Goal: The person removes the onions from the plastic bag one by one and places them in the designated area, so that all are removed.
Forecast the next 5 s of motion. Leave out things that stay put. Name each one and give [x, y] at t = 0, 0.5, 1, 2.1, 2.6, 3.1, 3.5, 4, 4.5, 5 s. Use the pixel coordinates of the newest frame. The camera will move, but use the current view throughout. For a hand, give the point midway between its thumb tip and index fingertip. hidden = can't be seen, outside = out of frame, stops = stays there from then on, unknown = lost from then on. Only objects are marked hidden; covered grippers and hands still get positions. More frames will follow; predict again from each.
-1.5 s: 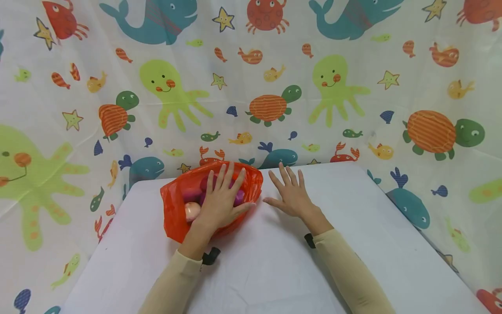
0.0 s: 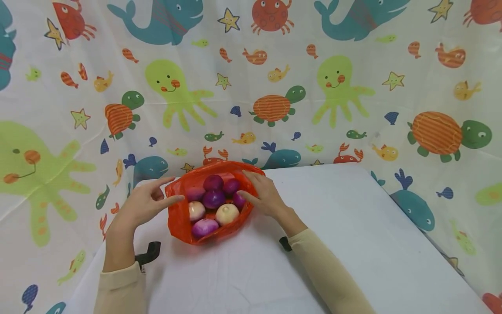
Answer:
cream-white onion: [227, 214] [227, 214] [227, 214] [225, 214] [236, 190] [276, 168] [295, 167] [324, 170] [330, 173] [333, 175]
right hand: [235, 182] [227, 188] [216, 202] [214, 217] [227, 191] [267, 167] [288, 166] [320, 167] [326, 170] [330, 174]

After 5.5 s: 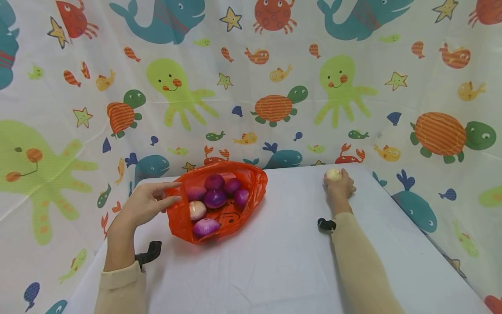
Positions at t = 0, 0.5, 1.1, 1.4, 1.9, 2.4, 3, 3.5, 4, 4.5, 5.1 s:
small dark purple onion: [242, 197] [242, 197] [242, 197] [242, 197] [242, 197] [242, 197] [240, 196] [240, 198] [241, 198] [239, 190] [254, 171]
right hand: [331, 174] [326, 165] [284, 157] [254, 168] [232, 184] [226, 193] [229, 197] [232, 200] [232, 200] [230, 190] [246, 169]

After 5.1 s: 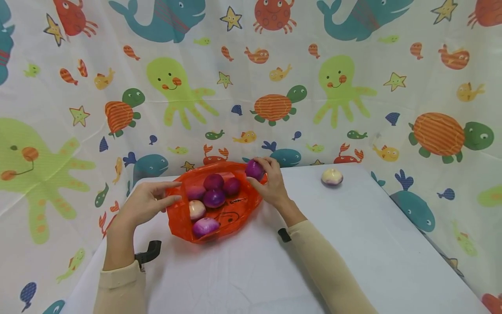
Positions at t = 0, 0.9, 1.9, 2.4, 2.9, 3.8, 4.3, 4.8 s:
small dark purple onion: [254, 171] [288, 163] [305, 168] [306, 172] [307, 175] stops
right hand: [246, 169] [281, 159] [300, 165] [301, 170] [303, 174] stops

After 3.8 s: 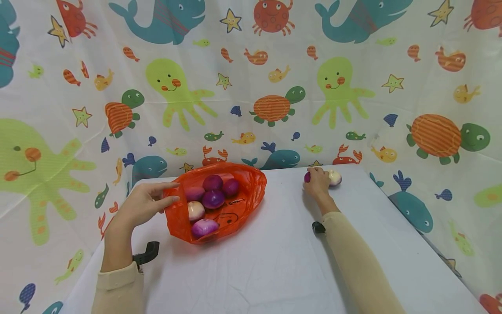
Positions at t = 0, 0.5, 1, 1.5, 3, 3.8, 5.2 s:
right hand: [303, 176] [304, 175] [303, 174] [285, 166] [216, 187] [201, 208] [189, 227]

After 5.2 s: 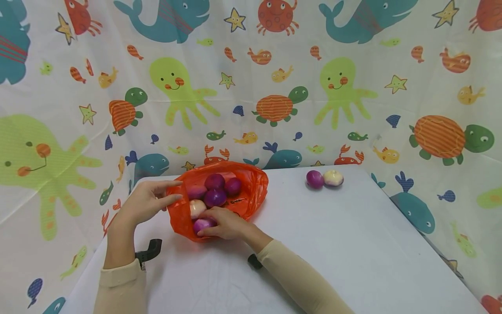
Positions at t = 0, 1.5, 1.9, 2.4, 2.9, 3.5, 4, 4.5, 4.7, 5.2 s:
light purple and white onion: [204, 227] [249, 170] [262, 166] [276, 166] [285, 168] [290, 171] [293, 173] [294, 176] stops
right hand: [192, 227] [241, 170] [254, 166] [268, 164] [277, 166] [283, 167] [286, 170] [288, 174] stops

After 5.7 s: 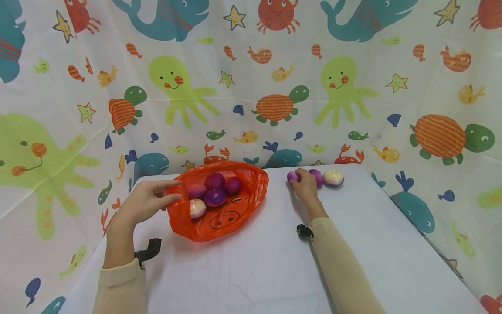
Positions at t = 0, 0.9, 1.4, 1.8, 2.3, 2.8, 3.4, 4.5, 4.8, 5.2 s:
glossy purple onion: [233, 186] [233, 186] [233, 186] [233, 186] [233, 186] [233, 186] [232, 187] [240, 181] [247, 176] [265, 168]
right hand: [289, 175] [288, 174] [270, 165] [238, 173] [223, 183] [222, 186] [224, 188] [232, 181] [240, 176] [260, 167]

